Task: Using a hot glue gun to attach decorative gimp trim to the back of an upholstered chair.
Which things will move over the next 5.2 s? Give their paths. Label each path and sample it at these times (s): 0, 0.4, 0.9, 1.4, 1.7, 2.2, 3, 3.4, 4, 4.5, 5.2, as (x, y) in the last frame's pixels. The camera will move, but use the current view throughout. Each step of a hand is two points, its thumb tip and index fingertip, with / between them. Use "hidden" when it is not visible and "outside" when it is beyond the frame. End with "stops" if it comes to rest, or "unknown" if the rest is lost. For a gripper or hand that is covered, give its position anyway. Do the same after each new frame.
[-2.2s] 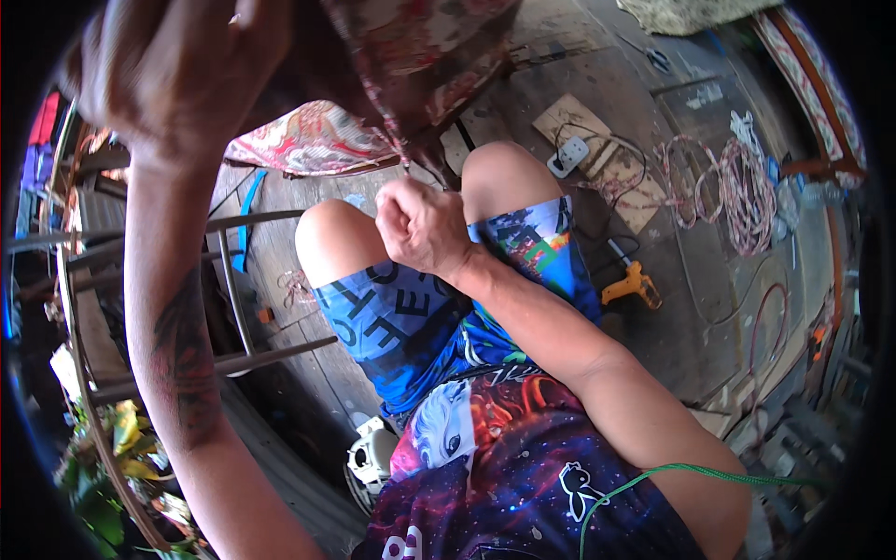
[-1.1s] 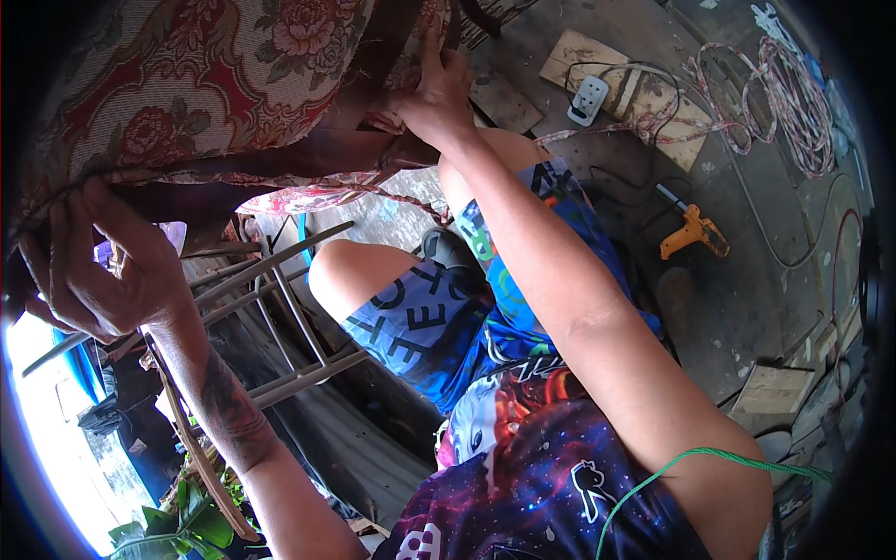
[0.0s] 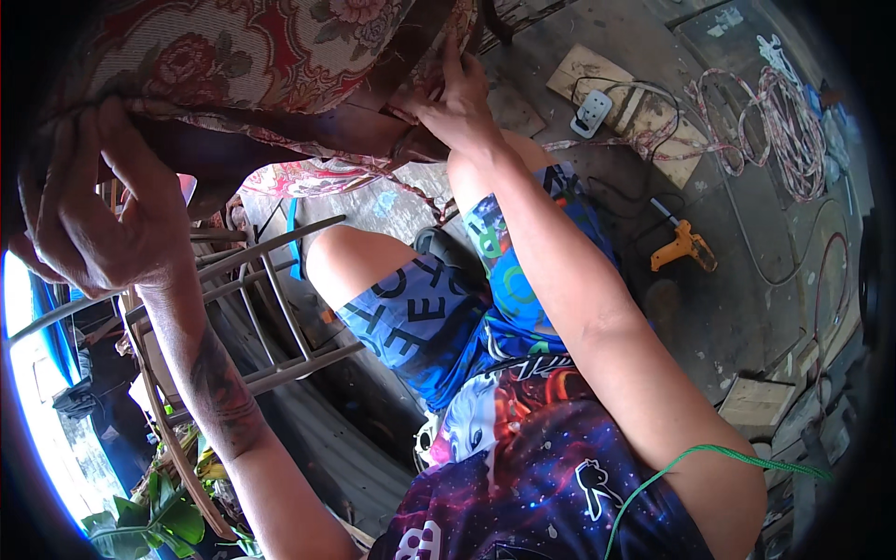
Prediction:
red and cream fabric trim cord: (224, 125) (224, 131) (215, 144) (173, 134) (151, 121) (117, 127) (112, 119) (103, 102) (92, 86) (93, 87) (87, 84)
left hand: (126, 97)/(99, 115) (111, 109)/(88, 134) (107, 126)/(86, 143) (125, 106)/(112, 111) (134, 108)/(118, 107) (133, 113)/(137, 108) (153, 135)/(115, 109) (161, 126)/(119, 105) (158, 105)/(103, 174) (156, 91)/(81, 167) (153, 86)/(83, 151)
right hand: (391, 104)/(445, 36) (386, 108)/(443, 41) (384, 113)/(441, 45) (455, 65)/(464, 51) (339, 33)/(337, 10) unknown

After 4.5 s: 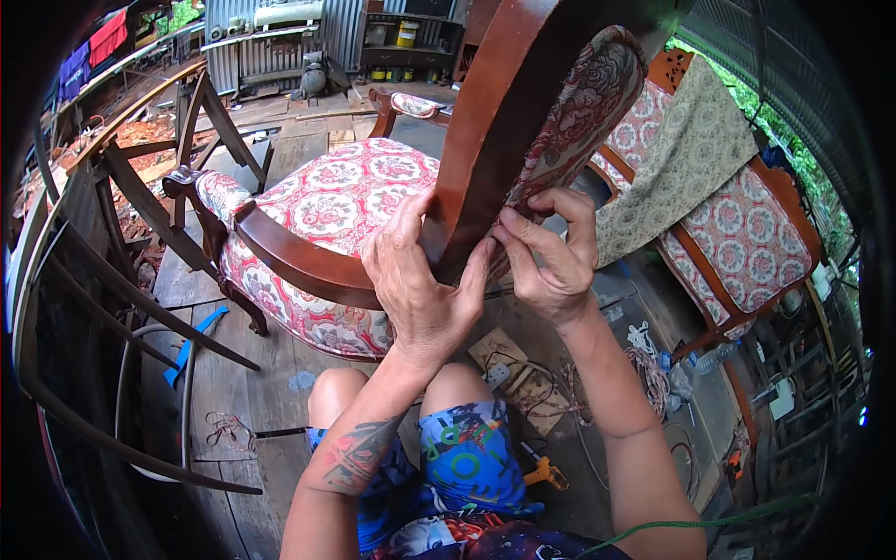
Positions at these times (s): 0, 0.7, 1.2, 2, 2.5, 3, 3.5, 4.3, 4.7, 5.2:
left hand: (480, 244)/(426, 194) (484, 242)/(429, 188) (489, 244)/(434, 188) (479, 242)/(416, 190) (474, 249)/(420, 209) (473, 268)/(497, 229) (471, 270)/(505, 229) (473, 273)/(498, 236) (483, 267)/(502, 231) (484, 262)/(496, 224)
right hand: (503, 232)/(504, 214) (516, 220)/(532, 205) (523, 209)/(536, 198) (508, 214)/(521, 200) (505, 209)/(525, 200) (515, 201)/(532, 199) (526, 195)/(538, 201) unknown

